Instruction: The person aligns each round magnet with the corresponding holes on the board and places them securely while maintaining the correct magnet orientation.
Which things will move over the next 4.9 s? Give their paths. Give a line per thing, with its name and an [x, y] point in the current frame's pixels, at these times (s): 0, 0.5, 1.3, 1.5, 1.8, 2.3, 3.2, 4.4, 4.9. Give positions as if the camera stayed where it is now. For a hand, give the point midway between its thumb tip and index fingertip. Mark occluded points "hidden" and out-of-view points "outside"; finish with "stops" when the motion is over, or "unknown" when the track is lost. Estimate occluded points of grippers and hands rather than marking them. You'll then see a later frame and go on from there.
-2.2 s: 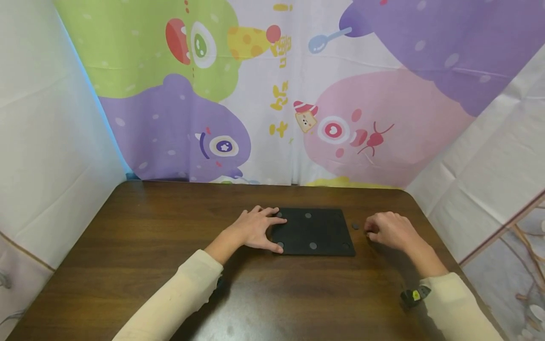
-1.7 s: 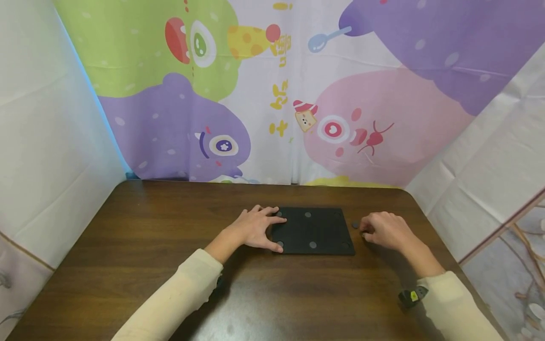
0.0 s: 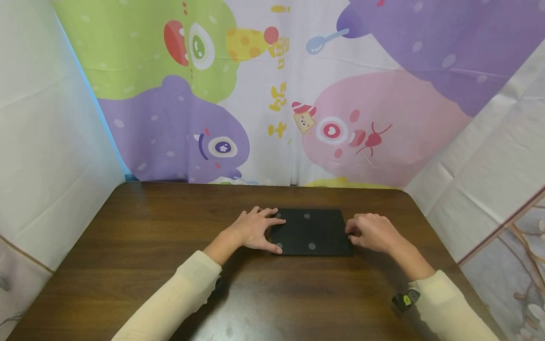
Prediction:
round dark gray magnet: [348, 235] [346, 235] [343, 240] [343, 242] [343, 245] stops
right hand: [342, 234] [339, 234] [337, 239] [338, 241] [339, 243] [338, 245] [336, 244] [336, 240] [338, 236]

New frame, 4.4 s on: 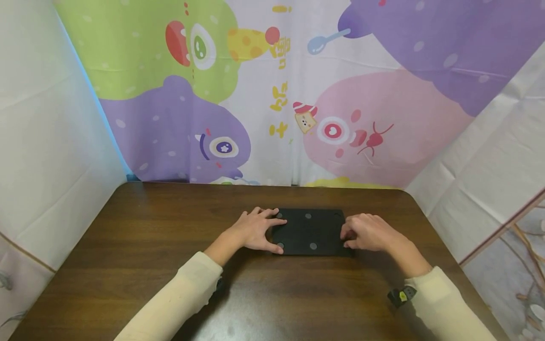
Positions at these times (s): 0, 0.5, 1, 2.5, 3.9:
right hand: [337, 240] [339, 237] [341, 231] [342, 217] [343, 226]

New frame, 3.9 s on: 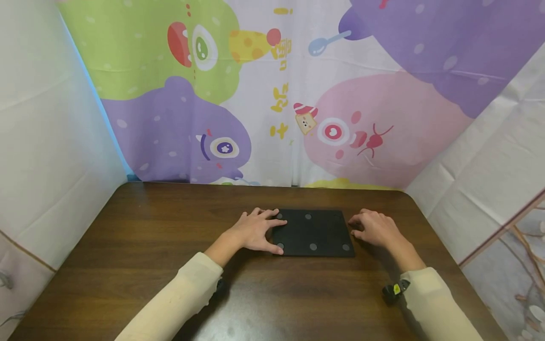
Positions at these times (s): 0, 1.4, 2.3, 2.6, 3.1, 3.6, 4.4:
round dark gray magnet: [356, 226] [355, 228] [354, 228] [354, 228] [354, 224] [351, 223] [345, 218]
right hand: [343, 226] [347, 228] [347, 229] [347, 228] [347, 222] [345, 222] [338, 216]

